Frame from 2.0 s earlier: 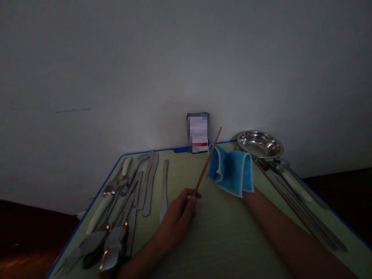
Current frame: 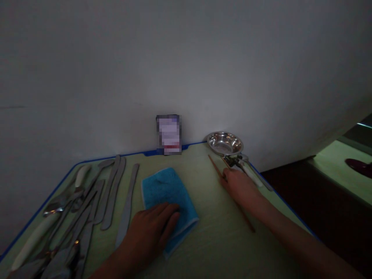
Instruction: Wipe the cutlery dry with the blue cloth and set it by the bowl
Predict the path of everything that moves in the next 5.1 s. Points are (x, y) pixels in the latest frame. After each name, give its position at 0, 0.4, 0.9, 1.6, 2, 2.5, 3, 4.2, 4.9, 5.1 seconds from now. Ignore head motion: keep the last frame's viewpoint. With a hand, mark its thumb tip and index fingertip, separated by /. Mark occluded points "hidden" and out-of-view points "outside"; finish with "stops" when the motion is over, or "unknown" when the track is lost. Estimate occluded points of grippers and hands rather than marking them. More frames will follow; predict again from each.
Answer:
wooden chopstick: (230, 190) (238, 191) (243, 188) (248, 193) stops
blue cloth: (169, 203) (169, 203) (169, 203) (169, 203) (165, 214) (161, 212) (179, 190) (187, 180) (187, 184) (188, 185)
steel table knife: (128, 203) (128, 203) (128, 203) (128, 203) (128, 203) (127, 212) (149, 207) (153, 176) (145, 198) (146, 198)
left hand: (177, 219)/(181, 213) (177, 218)/(181, 213) (177, 217)/(181, 211) (176, 215)/(180, 212) (137, 191)/(144, 186) (125, 186)/(137, 187) (141, 200)/(144, 201) (140, 185)/(143, 186) (157, 184)/(152, 191) (157, 184)/(152, 192)
right hand: (224, 178)/(225, 179) (236, 179)/(235, 178) (240, 180)/(240, 181) (226, 180)/(231, 179) (174, 188)/(183, 181) (177, 188)/(174, 176) (196, 175)/(191, 169) (184, 190)/(191, 180) (192, 181)/(187, 179) (192, 197)/(191, 194)

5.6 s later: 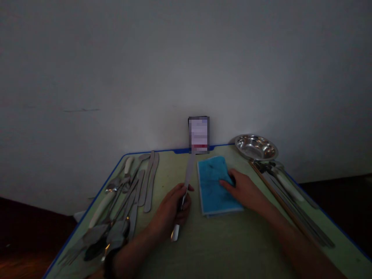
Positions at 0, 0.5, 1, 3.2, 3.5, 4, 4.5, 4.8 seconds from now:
blue cloth: (217, 186) (213, 190) (209, 198) (223, 186) (217, 179) (208, 183) (210, 180) (210, 188)
steel table knife: (185, 194) (197, 189) (216, 166) (200, 181) (202, 182) (220, 161) (223, 156) (224, 162)
left hand: (188, 187)/(192, 190) (198, 195)/(200, 209) (202, 221)/(200, 223) (195, 192)/(198, 198) (198, 194)/(201, 199) (196, 197)/(195, 208) (197, 197)/(199, 205) (196, 205)/(200, 207)
right hand: (223, 181)/(228, 182) (223, 171)/(213, 176) (208, 189)/(212, 190) (215, 171)/(213, 167) (223, 175)/(218, 178) (214, 180)/(211, 170) (220, 169)/(216, 166) (224, 170)/(219, 172)

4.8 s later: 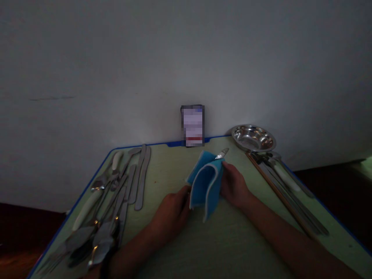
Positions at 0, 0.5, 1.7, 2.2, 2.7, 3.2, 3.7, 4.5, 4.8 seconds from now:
blue cloth: (205, 183) (207, 187) (214, 205) (214, 209) (212, 199) (210, 198) (205, 181) (194, 180) (210, 172)
steel table knife: (221, 155) (225, 157) (187, 167) (187, 165) (180, 160) (174, 154) (200, 170) (218, 165) (203, 191)
left hand: (191, 200)/(195, 202) (192, 202)/(194, 209) (192, 189)/(188, 188) (191, 189)/(188, 189) (183, 184)/(183, 186) (176, 180)/(177, 180) (190, 191)/(192, 195) (194, 201)/(197, 201) (200, 202)/(195, 211)
right hand: (221, 163)/(216, 165) (216, 161)/(213, 166) (210, 183)/(202, 171) (205, 187)/(200, 172) (225, 167)/(223, 184) (227, 186)/(218, 173) (224, 165)/(216, 167) (204, 175)/(199, 175) (216, 163)/(213, 166)

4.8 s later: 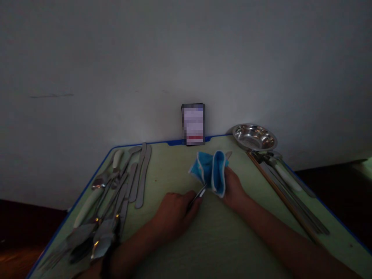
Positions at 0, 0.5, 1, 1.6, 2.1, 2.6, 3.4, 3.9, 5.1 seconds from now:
blue cloth: (210, 170) (228, 166) (214, 168) (220, 169) (217, 171) (212, 174) (206, 175) (211, 171) hidden
steel table knife: (203, 190) (216, 192) (210, 188) (212, 192) (211, 191) (211, 191) (205, 194) (208, 190) (210, 185)
left hand: (200, 201)/(195, 210) (203, 220)/(198, 224) (200, 214)/(196, 219) (202, 223)/(197, 228) (199, 224)/(194, 230) (200, 225)/(195, 231) (199, 215)/(199, 203) (201, 209)/(194, 213) (200, 209)/(198, 216)
right hand: (216, 162)/(213, 165) (231, 152)/(229, 158) (220, 158)/(217, 163) (220, 159)/(217, 162) (221, 158)/(216, 163) (218, 159)/(214, 162) (218, 159)/(211, 166) (223, 157)/(221, 165) unknown

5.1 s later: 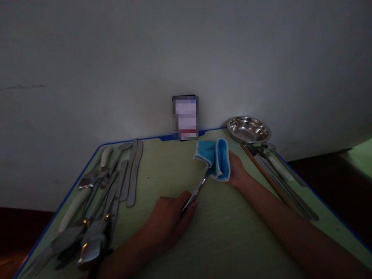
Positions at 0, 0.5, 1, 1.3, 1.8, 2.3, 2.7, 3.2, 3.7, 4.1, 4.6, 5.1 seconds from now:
blue cloth: hidden (199, 157) (190, 154) (188, 151) (192, 151) (195, 152) (194, 152) (194, 153) (194, 153) (194, 153) (196, 152) (200, 150)
steel table knife: (204, 180) (193, 174) (188, 175) (185, 167) (188, 168) (188, 172) (188, 173) (189, 173) (190, 172) (190, 172) (190, 170) (196, 169)
left hand: (194, 204)/(192, 211) (188, 189)/(189, 181) (185, 194)/(186, 190) (183, 184)/(178, 176) (184, 190)/(183, 180) (187, 193)/(184, 182) (187, 195)/(186, 183) (188, 196)/(186, 185) (189, 197)/(187, 185) (189, 196)/(187, 185) (188, 195)/(184, 182) (190, 197)/(185, 193)

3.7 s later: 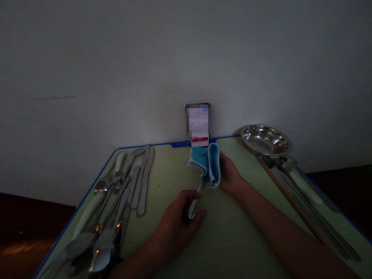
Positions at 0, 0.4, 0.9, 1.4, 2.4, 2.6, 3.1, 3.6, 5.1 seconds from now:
blue cloth: (206, 164) (206, 163) (208, 162) (213, 161) (209, 163) (209, 163) (207, 164) (205, 165) (197, 170)
steel table knife: (202, 184) (202, 184) (202, 183) (209, 182) (206, 187) (206, 187) (204, 186) (204, 185) (202, 191)
left hand: (200, 212)/(198, 199) (200, 212)/(199, 199) (200, 210)/(196, 196) (202, 214)/(197, 208) (201, 212)/(192, 214) (201, 212)/(192, 213) (199, 208)/(193, 210) (198, 207)/(192, 207) (200, 209)/(197, 220)

